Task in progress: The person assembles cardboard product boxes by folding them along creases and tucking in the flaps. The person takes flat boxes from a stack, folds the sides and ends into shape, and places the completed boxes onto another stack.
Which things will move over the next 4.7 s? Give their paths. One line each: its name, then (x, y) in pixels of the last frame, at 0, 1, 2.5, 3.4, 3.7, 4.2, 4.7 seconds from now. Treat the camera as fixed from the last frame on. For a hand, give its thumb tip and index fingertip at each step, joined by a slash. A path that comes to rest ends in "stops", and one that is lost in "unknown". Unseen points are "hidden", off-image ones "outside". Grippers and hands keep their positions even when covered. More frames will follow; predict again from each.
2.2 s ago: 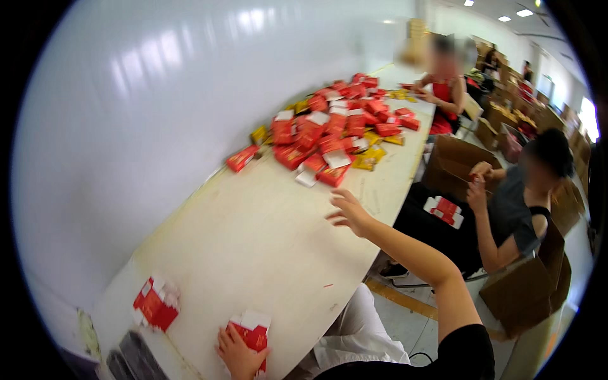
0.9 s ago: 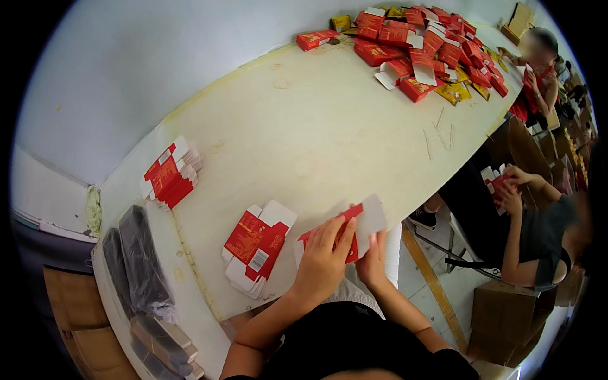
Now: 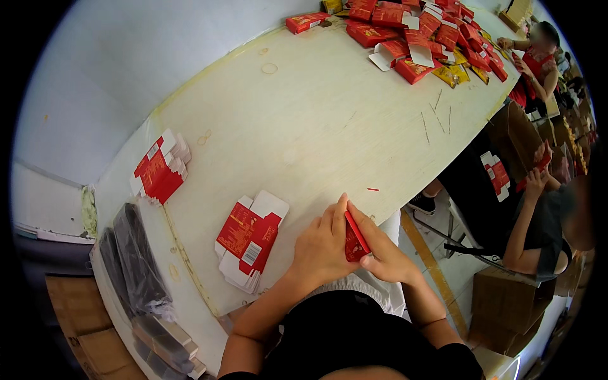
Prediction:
red cardboard product box: (350, 237) (346, 239) (350, 23) stops
red cardboard product box: (250, 236) (250, 236) (317, 235) (350, 236) (346, 241) (347, 239) (352, 238)
left hand: (358, 251)/(343, 198) (356, 246)/(345, 205) (328, 251)/(296, 205) (349, 259)/(343, 207) (346, 257)/(339, 211) (350, 259)/(345, 213) (356, 256)/(348, 209)
right hand: (359, 244)/(349, 206) (352, 248)/(354, 209) (354, 233)/(346, 225) (360, 215)/(348, 196) (345, 221)/(340, 195) (339, 247)/(341, 208) (361, 240)/(355, 199)

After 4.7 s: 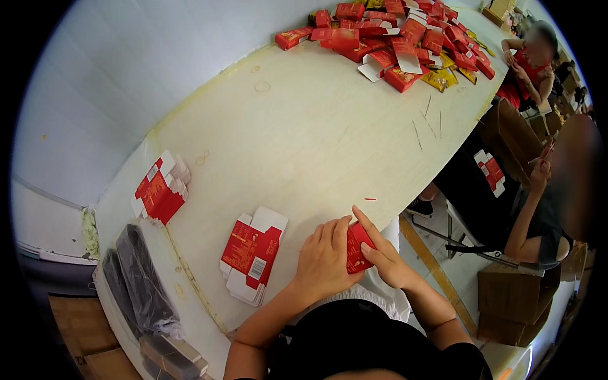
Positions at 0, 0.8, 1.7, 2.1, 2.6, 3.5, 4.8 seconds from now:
red cardboard product box: (353, 247) (348, 239) (327, 225) hidden hidden hidden hidden
red cardboard product box: (252, 251) (252, 251) (252, 251) (252, 251) (254, 243) (254, 242) (325, 249)
left hand: (358, 264)/(348, 219) (369, 250)/(351, 209) (329, 246)/(289, 205) (266, 263)/(225, 230) (273, 262)/(236, 226) (275, 261)/(232, 231) (335, 258)/(304, 213)
right hand: (363, 249)/(355, 209) (352, 234)/(342, 206) (340, 212)/(331, 189) (420, 66)/(412, 76) (384, 206)/(374, 197) (292, 250)/(289, 240) (326, 249)/(316, 213)

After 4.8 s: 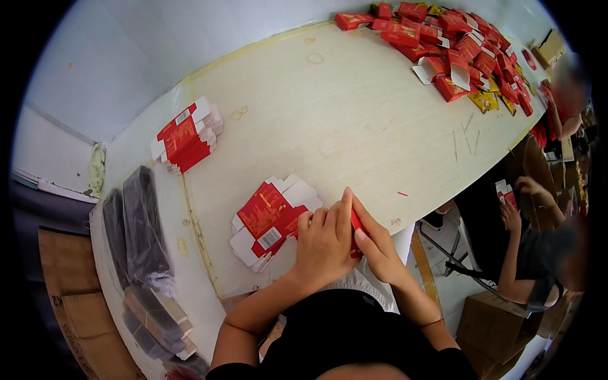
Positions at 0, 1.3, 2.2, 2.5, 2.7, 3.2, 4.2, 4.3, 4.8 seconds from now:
red cardboard product box: (350, 233) (347, 217) (348, 216) (429, 39) (434, 37) stops
red cardboard product box: (269, 218) (269, 218) (269, 218) (269, 218) (278, 211) (274, 209) (276, 208) (274, 207) (299, 220)
left hand: (358, 244)/(344, 191) (352, 225)/(342, 195) (361, 232)/(341, 180) (297, 229)/(262, 180) (285, 239)/(253, 192) (291, 237)/(260, 187) (303, 227)/(260, 178) (302, 223)/(257, 176) (318, 233)/(290, 184)
right hand: (357, 232)/(353, 195) (353, 237)/(349, 212) (366, 215)/(355, 192) (473, 67)/(453, 66) (432, 101)/(423, 99) (341, 206)/(339, 188) (318, 201)/(316, 188) (321, 201)/(320, 193) (335, 211)/(335, 207)

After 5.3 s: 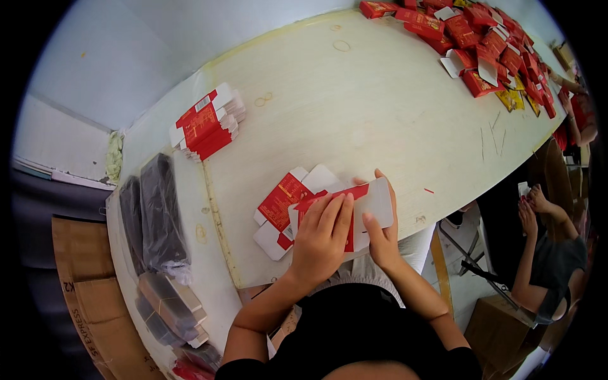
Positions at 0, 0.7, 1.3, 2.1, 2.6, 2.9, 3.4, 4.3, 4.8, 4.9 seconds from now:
red cardboard product box: (340, 217) (353, 228) (357, 234) (361, 235) (360, 228) (362, 203) (379, 137) (395, 39) stops
red cardboard product box: (289, 205) (289, 205) (289, 205) (289, 205) (289, 205) (289, 205) (303, 205) (335, 219) (349, 227) (349, 226)
left hand: (346, 230)/(350, 195) (360, 258)/(357, 209) (367, 252)/(356, 198) (370, 251)/(359, 199) (379, 242)/(357, 186) (369, 227)/(338, 167) (317, 233)/(286, 183) (348, 243)/(346, 200) (358, 247)/(349, 204) (360, 245)/(350, 200)
right hand: (367, 213)/(376, 174) (394, 199)/(372, 177) (368, 243)/(367, 193) (370, 239)/(369, 197) (367, 227)/(364, 195) (379, 183)/(372, 165) (457, 95)/(450, 91) (378, 214)/(369, 184) (369, 214)/(361, 201) (367, 213)/(359, 198)

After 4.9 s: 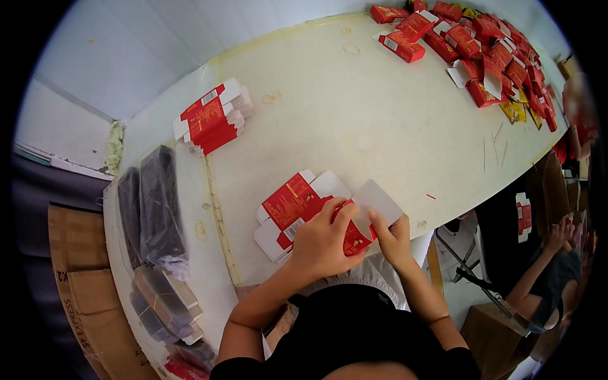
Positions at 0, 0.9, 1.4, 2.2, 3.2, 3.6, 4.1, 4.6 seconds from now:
red cardboard product box: (353, 228) (365, 233) (367, 229) (372, 230) hidden hidden hidden hidden
red cardboard product box: (295, 207) (295, 207) (295, 207) (295, 207) (307, 205) (336, 211) (359, 213) (382, 231)
left hand: (362, 248)/(355, 203) (372, 251)/(358, 191) (374, 247)/(361, 200) (351, 230)/(353, 200) (311, 232)/(288, 183) (341, 235)/(319, 180) (355, 240)/(352, 195) (378, 261)/(383, 200)
right hand: (370, 217)/(362, 201) (377, 229)/(372, 191) (369, 237)/(373, 192) (383, 218)/(376, 196) (436, 158)/(429, 153) (385, 205)/(379, 195) (400, 206)/(398, 192) (397, 215)/(386, 195)

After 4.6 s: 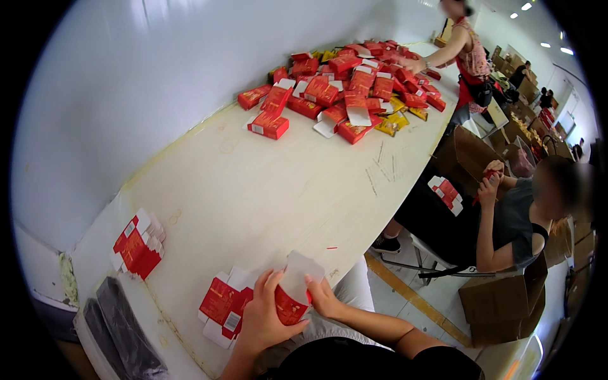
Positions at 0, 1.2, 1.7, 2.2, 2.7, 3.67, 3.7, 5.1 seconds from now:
red cardboard product box: (292, 296) (293, 296) (292, 291) (282, 164) hidden hidden hidden hidden
red cardboard product box: (227, 306) (227, 306) (227, 306) (227, 306) (231, 297) (242, 299) (248, 298) (271, 311)
left hand: (306, 318)/(279, 274) (307, 309)/(276, 270) (310, 302)/(266, 265) (263, 307)/(216, 274) (247, 313)/(207, 281) (259, 304)/(241, 280) (261, 305)/(245, 281) (301, 318)/(261, 280)
right hand: (302, 277)/(289, 265) (298, 290)/(284, 264) (294, 295)/(282, 268) (315, 153)/(308, 155) (295, 232)/(290, 225) (282, 265)/(268, 252) (283, 270)/(270, 256) (287, 306)/(271, 280)

